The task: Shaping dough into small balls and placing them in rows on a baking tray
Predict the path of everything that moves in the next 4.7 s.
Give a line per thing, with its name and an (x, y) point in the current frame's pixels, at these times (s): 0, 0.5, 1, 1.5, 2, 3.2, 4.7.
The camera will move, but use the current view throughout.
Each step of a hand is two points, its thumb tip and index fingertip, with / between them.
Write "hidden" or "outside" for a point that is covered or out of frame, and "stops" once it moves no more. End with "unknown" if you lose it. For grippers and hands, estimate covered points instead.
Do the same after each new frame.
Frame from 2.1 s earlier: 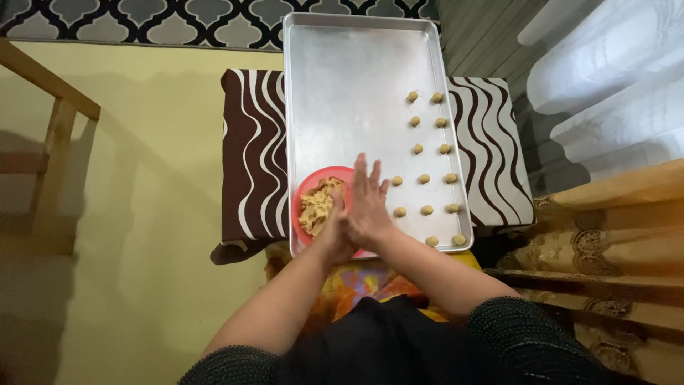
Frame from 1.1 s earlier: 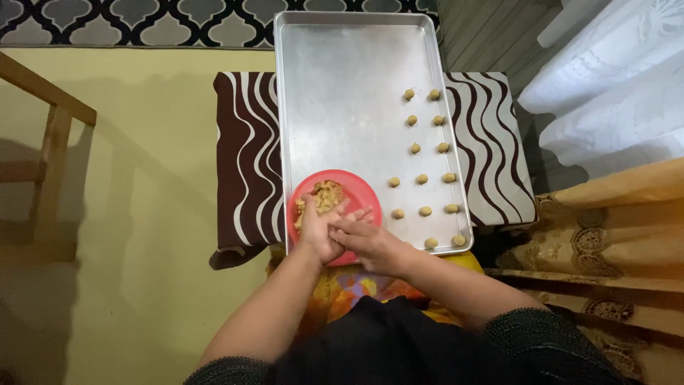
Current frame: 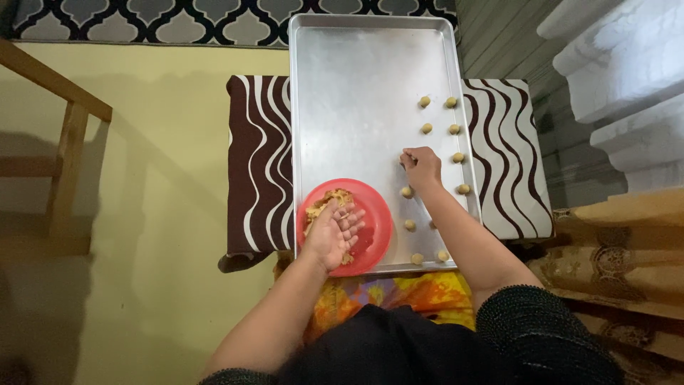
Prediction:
left hand: (333, 201)/(351, 206) (334, 201)/(350, 207) (336, 201)/(351, 206) (336, 201)/(351, 206) (329, 198)/(340, 202) (305, 182)/(307, 190) (316, 185)/(352, 185)
right hand: (403, 157)/(405, 153) (398, 167)/(406, 149) (398, 168)/(403, 147) (411, 169)/(404, 151) (417, 174)/(405, 150) (348, 229)/(353, 219) (348, 239)/(338, 224)

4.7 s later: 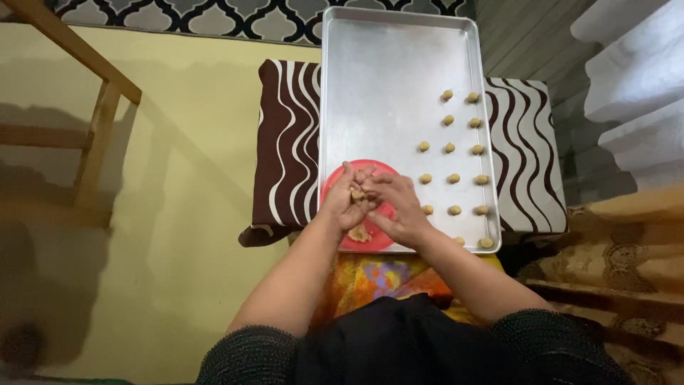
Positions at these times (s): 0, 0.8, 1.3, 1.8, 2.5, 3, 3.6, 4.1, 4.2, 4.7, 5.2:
small dough ball: (358, 196) hidden hidden (369, 211) (358, 200) (351, 192) hidden hidden hidden hidden hidden
left hand: (339, 163)/(372, 167) (351, 171)/(382, 185) (357, 193)/(385, 188) (347, 170)/(375, 192) (374, 174)/(388, 172) (324, 156)/(359, 153) (343, 170)/(385, 173) (369, 199)/(379, 180) (325, 167)/(366, 177) (326, 167)/(381, 175) (333, 173)/(377, 180)
right hand: (371, 208)/(362, 194) (363, 193)/(366, 161) (350, 208)/(372, 159) (379, 199)/(389, 153) (370, 209)/(368, 209) (391, 195)/(391, 192) (347, 215)/(351, 172) (343, 231)/(362, 172) (340, 241)/(355, 182) (350, 240)/(365, 180) (354, 239)/(374, 177)

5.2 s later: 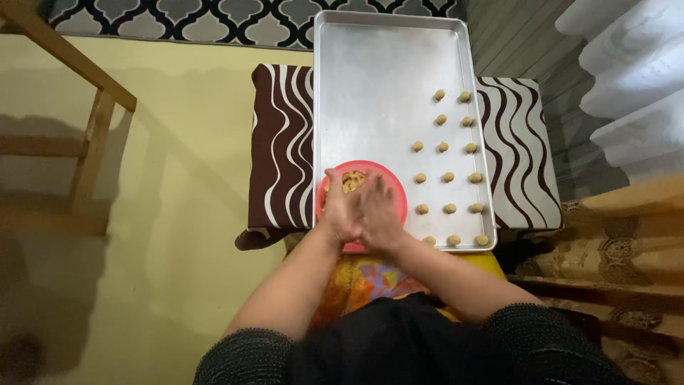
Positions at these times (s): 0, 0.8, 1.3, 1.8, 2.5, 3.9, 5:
left hand: (328, 174)/(371, 180) (371, 200)/(372, 179) (333, 174)/(369, 179) (349, 181)/(375, 193) (333, 177)/(380, 188) (322, 171)/(378, 179) (330, 169)/(377, 175)
right hand: (350, 238)/(368, 176) (342, 230)/(365, 176) (333, 263)/(355, 185) (333, 245)/(353, 181) (362, 207)/(378, 166) (341, 259)/(349, 199) (358, 226)/(373, 176)

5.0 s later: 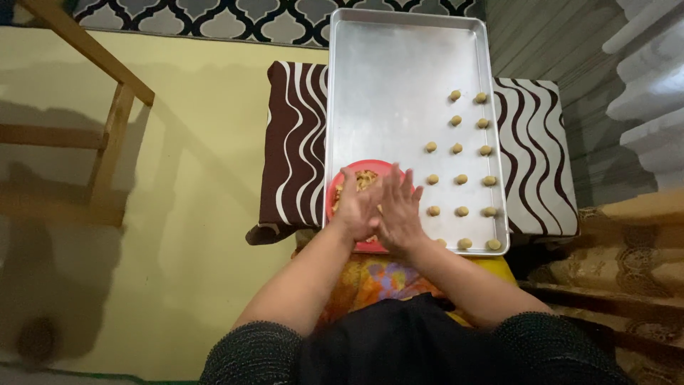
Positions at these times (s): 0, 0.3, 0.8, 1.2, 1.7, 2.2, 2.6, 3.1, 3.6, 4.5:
small dough ball: hidden hidden hidden hidden hidden hidden hidden hidden (371, 207) (349, 190)
left hand: (339, 168)/(386, 176) (348, 214)/(368, 180) (339, 179)/(378, 181) (390, 229)/(378, 185) (384, 200)/(391, 184) (347, 175)/(389, 187) (344, 163)/(392, 196) (353, 176)/(398, 179) (326, 168)/(377, 177) (358, 169)/(357, 147)
right hand: (366, 226)/(381, 176) (361, 228)/(370, 174) (342, 250)/(349, 194) (353, 223)/(370, 170) (345, 238)/(359, 180) (352, 232)/(362, 175) (366, 211)/(386, 159) (366, 212)/(386, 159) (384, 198)/(391, 175) (401, 183)/(404, 173)

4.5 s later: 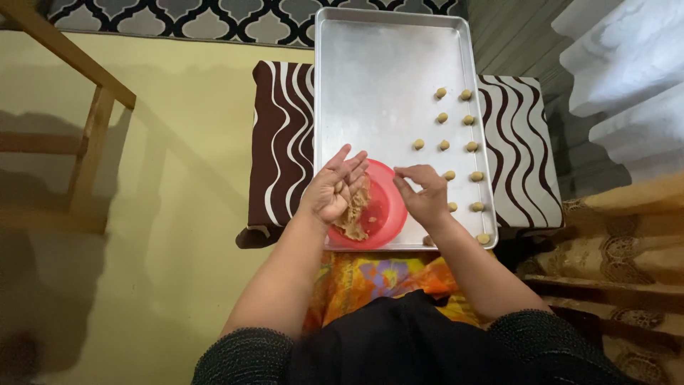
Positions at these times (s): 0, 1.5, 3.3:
left hand: (348, 166)/(347, 144) (319, 157)/(357, 148) (335, 171)/(377, 179)
right hand: (391, 179)/(393, 170) (358, 197)/(350, 190) (343, 236)/(360, 176)

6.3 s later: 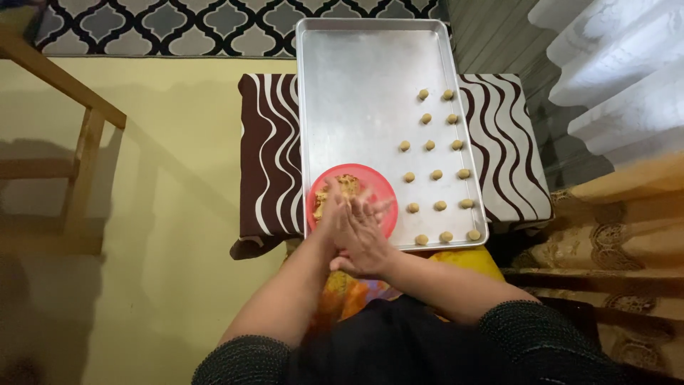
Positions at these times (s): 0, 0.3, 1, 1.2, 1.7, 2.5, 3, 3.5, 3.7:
left hand: (334, 195)/(375, 186) (371, 202)/(374, 179) (323, 183)/(371, 189) (321, 173)/(378, 177) (323, 175)/(377, 179) (317, 183)/(370, 182) (324, 184)/(365, 186) (322, 178)/(373, 184) (340, 177)/(378, 176)
right hand: (325, 264)/(339, 195) (339, 231)/(361, 172) (332, 267)/(334, 208) (350, 226)/(365, 173) (349, 229)/(363, 177) (326, 264)/(328, 204) (333, 254)/(340, 197) (335, 258)/(341, 201) (349, 218)/(363, 165)

